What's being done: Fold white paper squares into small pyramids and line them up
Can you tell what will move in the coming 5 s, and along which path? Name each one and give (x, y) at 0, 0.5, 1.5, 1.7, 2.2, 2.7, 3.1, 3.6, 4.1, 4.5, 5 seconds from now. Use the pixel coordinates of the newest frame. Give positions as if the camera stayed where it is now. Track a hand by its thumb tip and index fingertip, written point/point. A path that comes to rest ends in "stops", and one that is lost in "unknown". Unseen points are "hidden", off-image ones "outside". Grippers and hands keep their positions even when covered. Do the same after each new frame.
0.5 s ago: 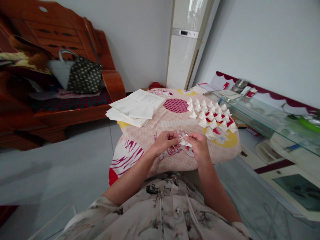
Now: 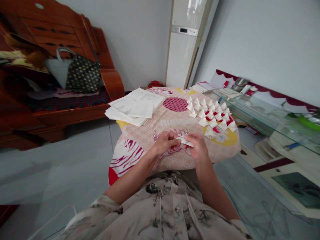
folded white paper piece: (185, 141) (184, 141) (184, 140) (183, 139) (183, 139) (177, 138) (176, 136) (179, 137) (181, 136) (180, 135) (178, 134)
left hand: (183, 142)/(179, 145) (184, 144)/(181, 146) (182, 142)/(178, 145) (181, 142)/(176, 144) (179, 141)/(175, 143) (178, 137)/(173, 140) (176, 135)/(171, 140) (178, 136)/(173, 142) (177, 135)/(174, 140) (175, 133)/(174, 135) (174, 132)/(173, 135)
right hand: (184, 136)/(186, 139) (182, 136)/(183, 139) (183, 135)/(184, 138) (183, 135)/(184, 138) (184, 135)/(184, 138) (180, 137)/(180, 142) (181, 137)/(182, 143) (177, 140)/(179, 146) (180, 139)/(181, 144) (186, 134)/(183, 130) (184, 135)/(183, 133)

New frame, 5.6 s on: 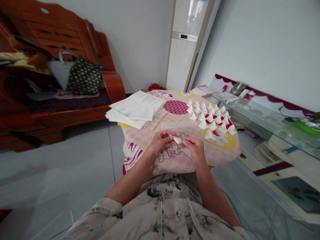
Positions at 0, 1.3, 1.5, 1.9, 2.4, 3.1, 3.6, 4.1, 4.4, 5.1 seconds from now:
left hand: (175, 137)/(175, 134) (174, 141)/(175, 133) (174, 141)/(175, 134) (176, 143)/(178, 134) (178, 137)/(182, 139) (181, 140)/(179, 142) (182, 142)/(181, 144) (181, 141)/(176, 141) stops

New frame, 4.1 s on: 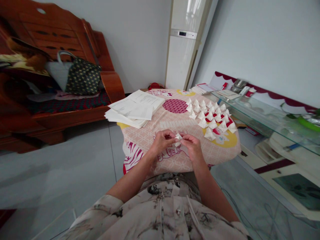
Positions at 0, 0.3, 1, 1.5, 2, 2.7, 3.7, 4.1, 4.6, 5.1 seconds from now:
left hand: (180, 140)/(175, 140) (179, 141)/(174, 140) (178, 140)/(173, 140) (178, 140)/(173, 140) (179, 140)/(177, 134) (180, 136)/(177, 139) (182, 138)/(179, 141) (182, 137)/(177, 141) (183, 138)/(178, 144) (184, 138)/(180, 145)
right hand: (181, 141)/(182, 140) (181, 141)/(182, 141) (180, 141)/(180, 138) (181, 140)/(178, 140) (182, 140)/(179, 140) (182, 140)/(179, 141) (182, 137)/(181, 142) (184, 137)/(183, 142) (185, 136)/(185, 142) (187, 136)/(186, 142)

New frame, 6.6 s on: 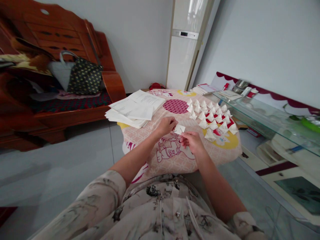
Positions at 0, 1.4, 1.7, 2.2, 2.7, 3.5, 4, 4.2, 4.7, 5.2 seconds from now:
folded white paper piece: (179, 129) (177, 133) (176, 133) (175, 134) (176, 135) (176, 135) (177, 128) stops
left hand: (176, 123)/(175, 127) (175, 134)/(176, 137) (173, 132)/(173, 135) (172, 132)/(169, 135) (171, 133)/(170, 135) (175, 132)/(174, 133) (177, 125)/(174, 127) stops
right hand: (180, 133)/(180, 137) (179, 134)/(178, 139) (179, 132)/(180, 135) (179, 132)/(181, 134) (179, 133)/(181, 134) (179, 133)/(180, 133) (180, 122)/(181, 130) (180, 122)/(182, 129) (180, 125)/(179, 127) (179, 126)/(179, 129)

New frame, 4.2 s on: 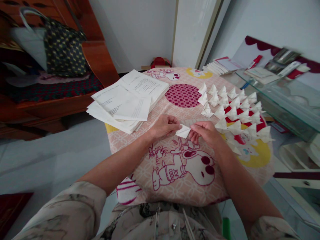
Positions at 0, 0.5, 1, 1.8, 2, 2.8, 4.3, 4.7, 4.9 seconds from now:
left hand: (183, 127)/(179, 128) (183, 127)/(178, 127) (183, 128)/(178, 129) (183, 132)/(181, 134) (182, 136)/(180, 137) (189, 133)/(182, 137) (188, 132)/(183, 137) (186, 131)/(180, 133) (184, 128)/(179, 131)
right hand: (189, 126)/(190, 135) (188, 130)/(187, 132) (187, 132)/(187, 136) (189, 126)/(189, 129) (188, 128)/(188, 132) (186, 127)/(187, 133) (185, 127)/(189, 136) (184, 125)/(183, 135) (183, 127)/(183, 134)

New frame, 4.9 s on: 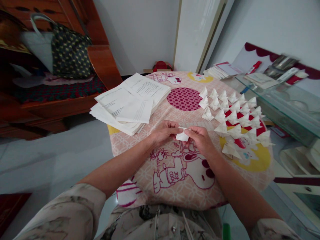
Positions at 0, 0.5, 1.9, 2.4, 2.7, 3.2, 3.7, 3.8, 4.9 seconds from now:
folded white paper piece: (182, 135) (185, 127) (178, 137) stops
left hand: (185, 131)/(180, 134) (184, 131)/(179, 130) (174, 138)/(173, 140) (173, 136)/(171, 140) (173, 136)/(171, 139) (173, 135)/(171, 138) (171, 136)/(173, 134) (171, 136)/(175, 135) (176, 134)/(176, 133)
right hand: (184, 130)/(184, 137) (185, 132)/(188, 135) (183, 137)/(184, 141) stops

